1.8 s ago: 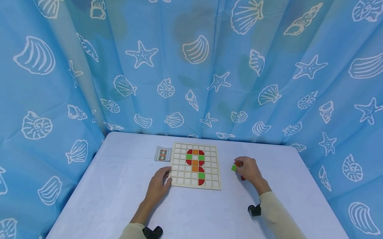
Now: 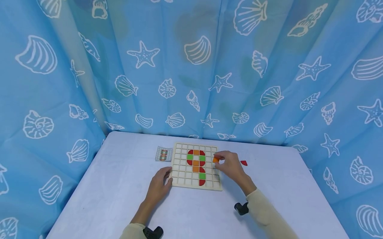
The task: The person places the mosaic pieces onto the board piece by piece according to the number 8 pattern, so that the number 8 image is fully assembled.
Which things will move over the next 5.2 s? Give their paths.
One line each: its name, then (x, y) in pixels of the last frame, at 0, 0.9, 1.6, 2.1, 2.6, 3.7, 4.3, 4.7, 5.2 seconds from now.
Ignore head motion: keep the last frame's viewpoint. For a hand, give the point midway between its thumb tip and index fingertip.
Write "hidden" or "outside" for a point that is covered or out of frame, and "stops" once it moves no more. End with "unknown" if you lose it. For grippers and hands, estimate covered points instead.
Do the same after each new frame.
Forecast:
orange square tile: (215, 160) (194, 180) stops
red quarter-circle tile: (244, 163) (244, 163) (244, 163) (244, 163) hidden (243, 161) (239, 159) (222, 157) (200, 162)
right hand: (216, 158) (194, 178) (195, 177) (197, 178) (231, 158) (242, 159) (237, 158) (222, 155) (199, 160)

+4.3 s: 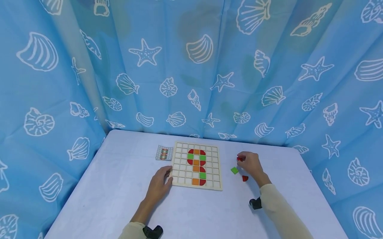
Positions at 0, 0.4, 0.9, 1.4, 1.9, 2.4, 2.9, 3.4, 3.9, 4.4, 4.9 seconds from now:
red quarter-circle tile: (240, 159) (223, 157) (200, 161) (188, 171) (188, 175) (189, 178) stops
right hand: (238, 157) (222, 155) (200, 160) (188, 170) (187, 174) (187, 177) (186, 177) (187, 177) (190, 173) (223, 162) (235, 167)

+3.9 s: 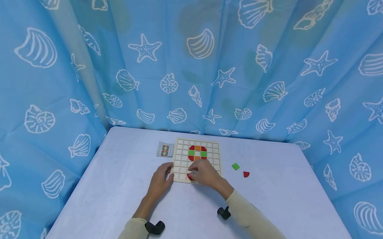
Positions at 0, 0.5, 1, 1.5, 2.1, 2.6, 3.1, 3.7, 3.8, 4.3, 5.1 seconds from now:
green square tile: (236, 167) (236, 166) (236, 166) (234, 166) (230, 163) (213, 166) (199, 168) (191, 169) stops
right hand: (191, 170) (224, 158) (236, 163) (233, 163) (227, 162) (211, 164) (196, 166) (190, 167) (189, 167) (189, 167) (238, 158)

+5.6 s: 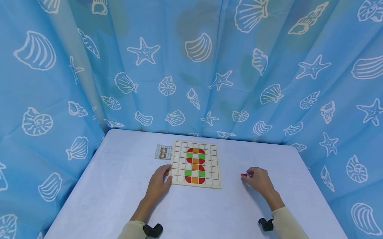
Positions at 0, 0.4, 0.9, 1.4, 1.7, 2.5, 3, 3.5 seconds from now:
red quarter-circle tile: (244, 175) (243, 174) (242, 174) (241, 172) (234, 168) (196, 165) (189, 165) (188, 166)
right hand: (245, 173) (242, 172) (239, 171) (239, 170) (232, 166) (196, 163) (189, 165) (189, 165)

